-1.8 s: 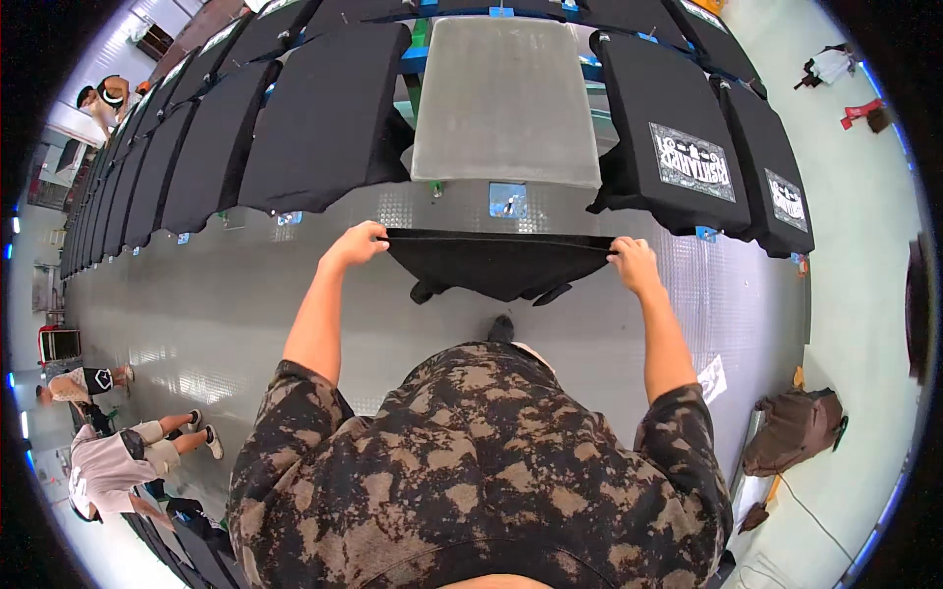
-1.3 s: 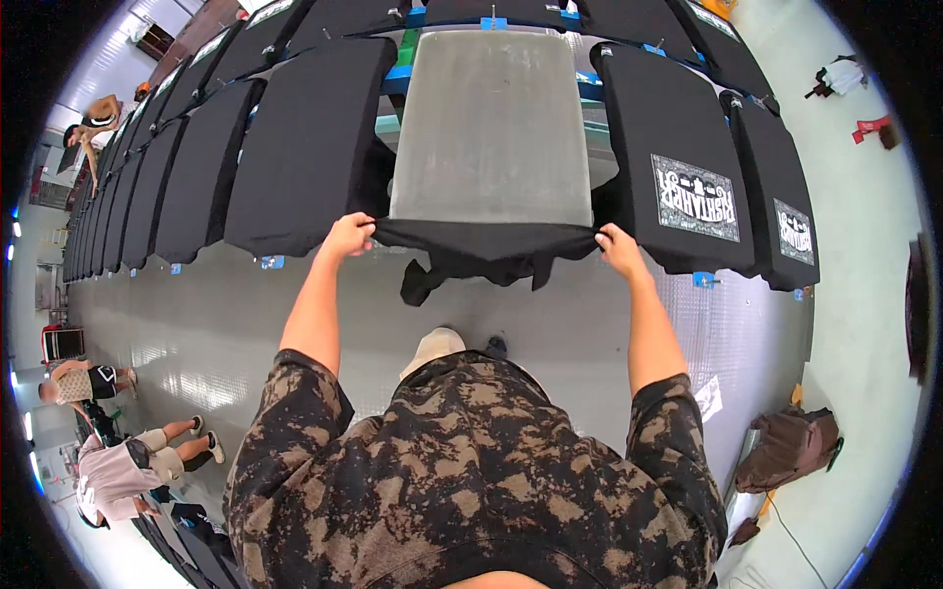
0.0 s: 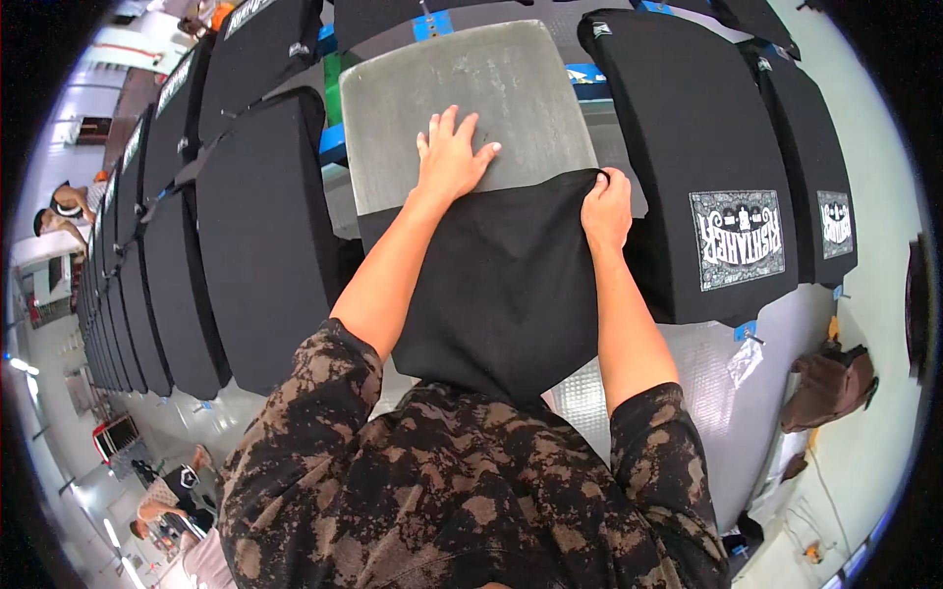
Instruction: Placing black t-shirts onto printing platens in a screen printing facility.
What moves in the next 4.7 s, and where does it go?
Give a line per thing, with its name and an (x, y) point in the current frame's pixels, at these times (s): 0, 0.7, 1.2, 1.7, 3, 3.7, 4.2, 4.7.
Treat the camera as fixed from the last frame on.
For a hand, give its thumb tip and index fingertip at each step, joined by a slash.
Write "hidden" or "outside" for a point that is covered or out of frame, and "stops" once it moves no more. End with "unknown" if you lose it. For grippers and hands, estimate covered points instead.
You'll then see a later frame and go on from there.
plain black t-shirt: (494, 283) (491, 280) (492, 281) (488, 283) (509, 281) (502, 285) (488, 192) (488, 173)
left hand: (499, 152)/(479, 120) (470, 151)/(471, 144) (459, 147)/(450, 142) (318, 181)/(321, 193) (358, 155)/(360, 162) (366, 217)/(373, 223) (326, 91)/(324, 99) (342, 58)/(337, 61)
right hand: (603, 175)/(605, 172) (598, 173)/(600, 170) (599, 174)/(601, 171) (605, 173)/(608, 168) (615, 179)/(619, 174) (615, 182)/(617, 186) (616, 27)/(629, 39) outside/(585, 2)

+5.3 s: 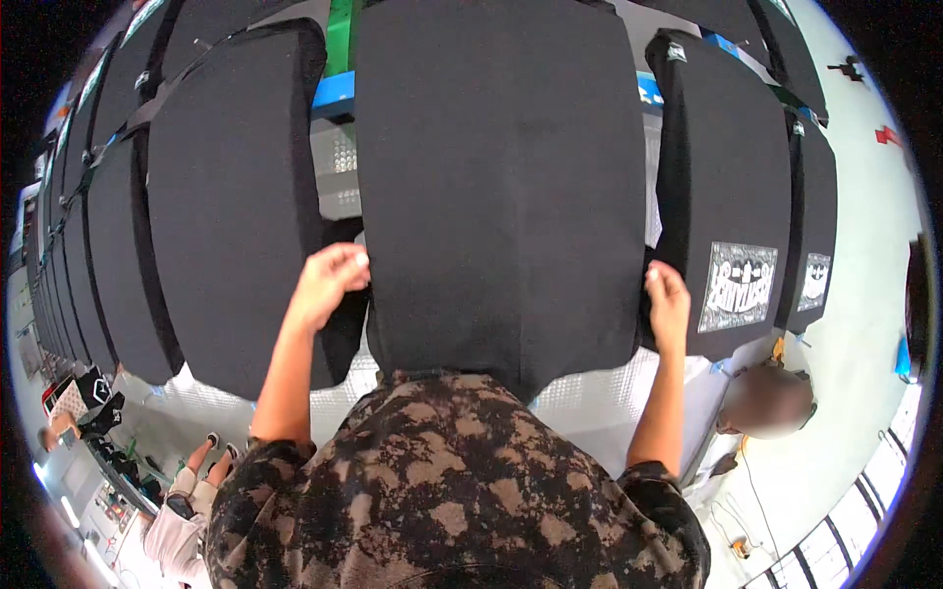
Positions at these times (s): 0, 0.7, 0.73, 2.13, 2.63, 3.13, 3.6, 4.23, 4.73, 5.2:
plain black t-shirt: (504, 191) (507, 207) (506, 201) (498, 168) (503, 210) (503, 211) (502, 221) (503, 217) (503, 232) (502, 219)
left hand: (363, 252)/(365, 250) (366, 306)/(355, 307) (363, 301)/(352, 302) (360, 184)/(357, 184) (383, 335)/(374, 341) (370, 330)/(371, 329) (369, 336)/(370, 338) (410, 346)/(417, 333) (442, 365)/(434, 362) (496, 345)/(502, 322)
right hand: (651, 269)/(651, 262) (648, 275)/(654, 267) (654, 270)/(659, 262) (652, 201)/(656, 193) (618, 318)/(623, 312) (631, 304)/(627, 306) (631, 311)/(629, 310) (589, 329)/(584, 313) (546, 358)/(555, 347) (520, 321)/(527, 310)

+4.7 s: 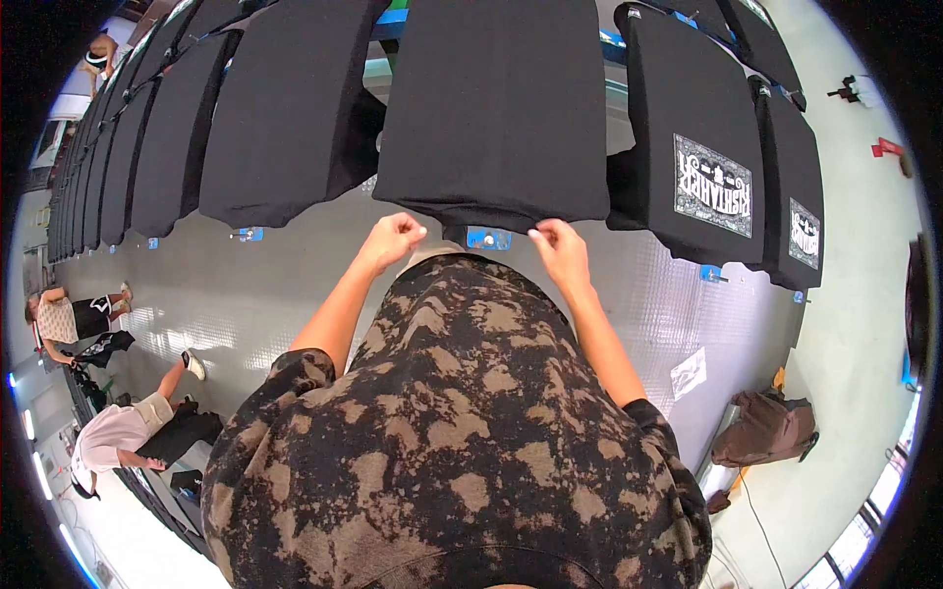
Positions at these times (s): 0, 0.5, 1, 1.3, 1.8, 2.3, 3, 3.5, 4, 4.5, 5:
plain black t-shirt: (495, 110) (494, 95) (493, 107) (496, 111) (494, 102) (496, 100) (492, 103) (485, 109) (499, 103) (502, 91) (502, 91)
left hand: (427, 228)/(420, 230) (479, 195)/(487, 183) (422, 222)/(418, 221) (423, 205)/(418, 215) (477, 222)/(483, 200) (457, 228)/(472, 212) (420, 237)/(417, 235) (376, 171)/(373, 172) (367, 177)/(357, 183) (361, 182)/(354, 178) (477, 188)/(477, 154)
right hand: (528, 234)/(537, 228) (503, 180)/(511, 180) (545, 228)/(552, 224) (551, 217)/(557, 218) (499, 225)/(503, 216) (499, 231)/(498, 220) (581, 230)/(600, 213) (626, 192)/(611, 191) (634, 202)/(623, 202) (614, 198)/(614, 217) (512, 185)/(527, 152)

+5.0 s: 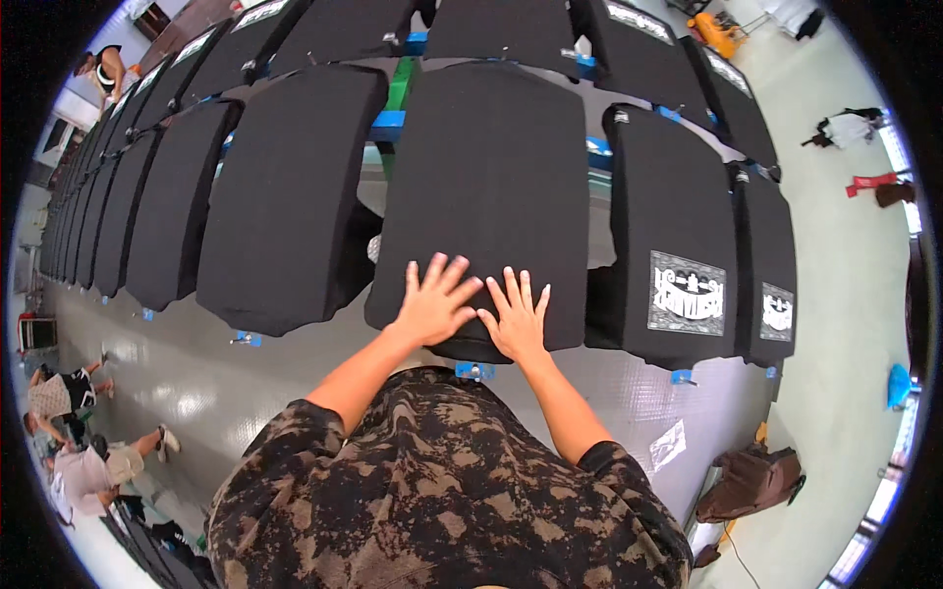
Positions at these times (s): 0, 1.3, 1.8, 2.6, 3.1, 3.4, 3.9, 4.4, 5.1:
black t-shirt with white print: (672, 228) (672, 228) (672, 228) (672, 228) (672, 228) (672, 228) (651, 236) (686, 298) (510, 532)
left hand: (464, 306)/(465, 274) (465, 148)/(440, 121) (424, 320)/(396, 291) (526, 134)/(497, 107) (524, 111)/(504, 89) (538, 210)/(520, 182) (591, 306)/(566, 303) (654, 398)/(640, 378) outside
right hand: (495, 302)/(510, 272) (554, 216)/(579, 195) (531, 363)/(545, 331) (538, 296)/(548, 265) (530, 299)/(538, 266) (654, 270)/(652, 256) (710, 311)/(696, 319) (699, 377)/(699, 380) (629, 409)/(622, 402)

